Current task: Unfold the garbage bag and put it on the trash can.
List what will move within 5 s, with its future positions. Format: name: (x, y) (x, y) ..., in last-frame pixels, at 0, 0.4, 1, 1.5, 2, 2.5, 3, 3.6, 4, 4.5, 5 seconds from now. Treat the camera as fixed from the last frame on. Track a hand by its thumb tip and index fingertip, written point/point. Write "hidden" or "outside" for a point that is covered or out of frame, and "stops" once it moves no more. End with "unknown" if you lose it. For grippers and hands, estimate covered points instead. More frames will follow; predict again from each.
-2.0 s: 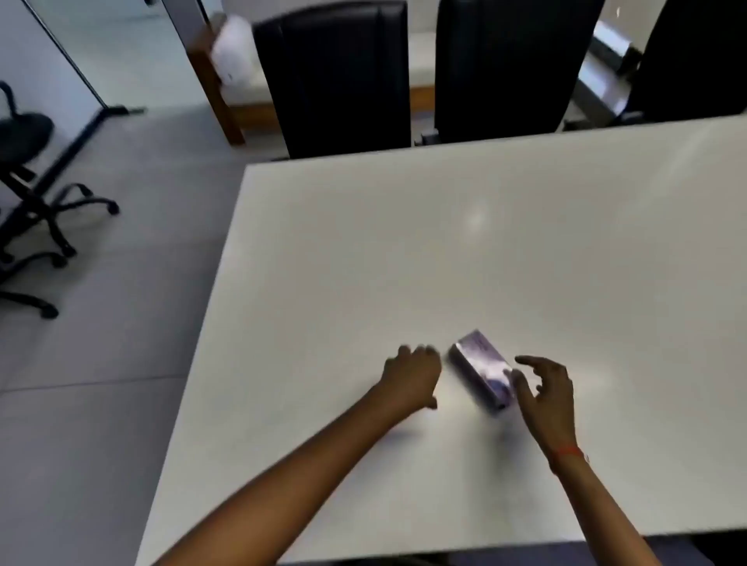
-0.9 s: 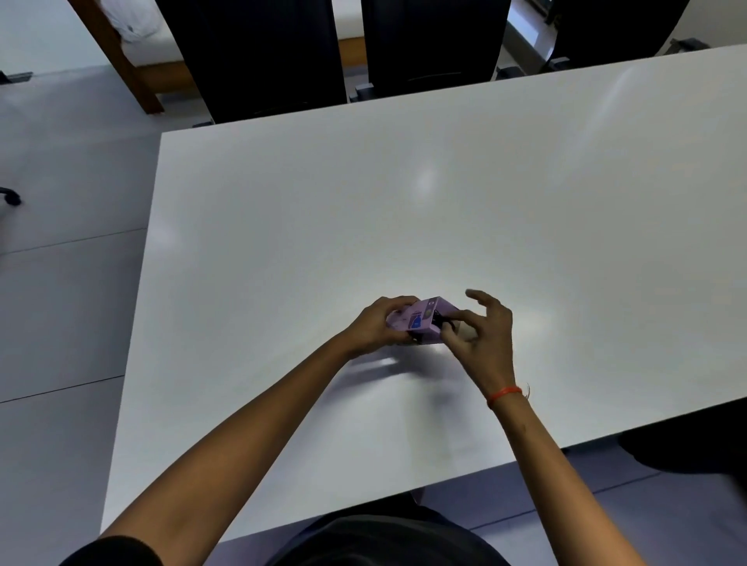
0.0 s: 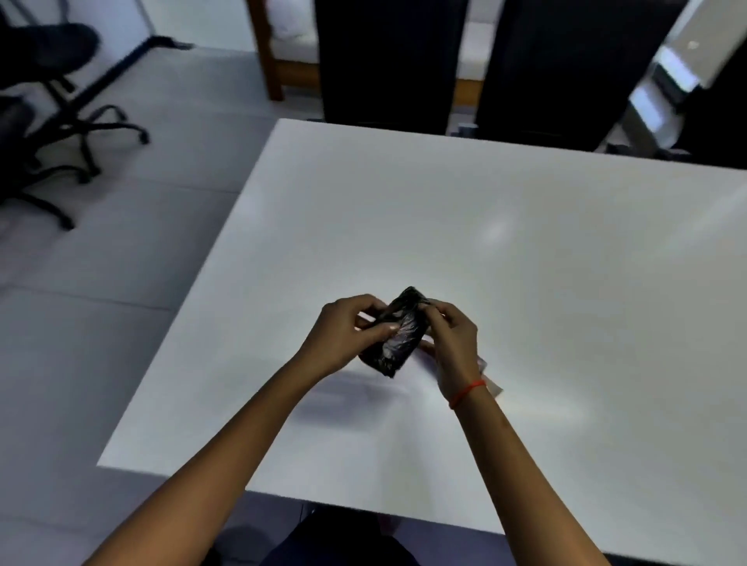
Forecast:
black garbage bag: (397, 333) (168, 425) outside outside outside outside outside outside outside outside outside
left hand: (397, 321)/(395, 314) (128, 374)/(117, 398) outside outside outside outside outside outside outside outside outside
right hand: (421, 310)/(414, 306) (201, 401)/(198, 379) outside outside outside outside outside outside outside outside (160, 561)/(150, 559)

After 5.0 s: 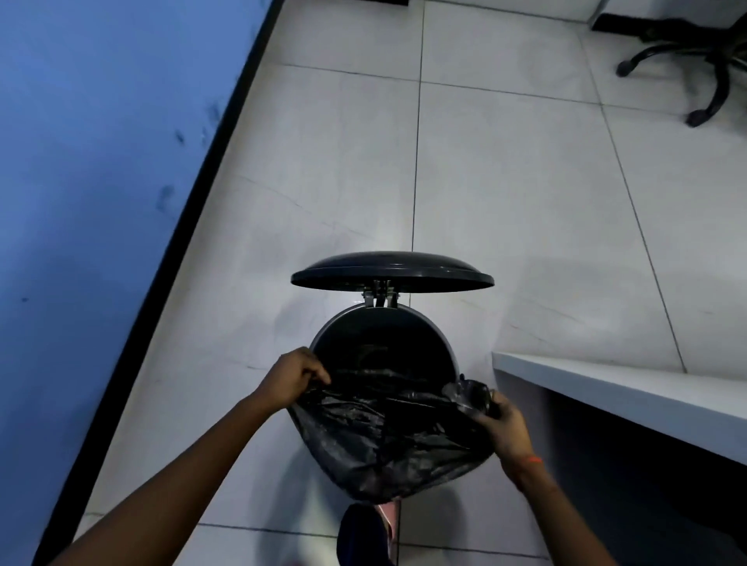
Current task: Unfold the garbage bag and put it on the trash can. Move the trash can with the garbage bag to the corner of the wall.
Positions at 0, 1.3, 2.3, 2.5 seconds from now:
black garbage bag: (388, 432) (379, 410) (363, 419) hidden
left hand: (300, 379)/(325, 388) (310, 443)/(308, 426) (294, 370)/(295, 372) (283, 355)/(290, 357)
right hand: (462, 419)/(467, 407) (464, 438)/(463, 426) (418, 431)/(416, 428) (456, 396)/(438, 401)

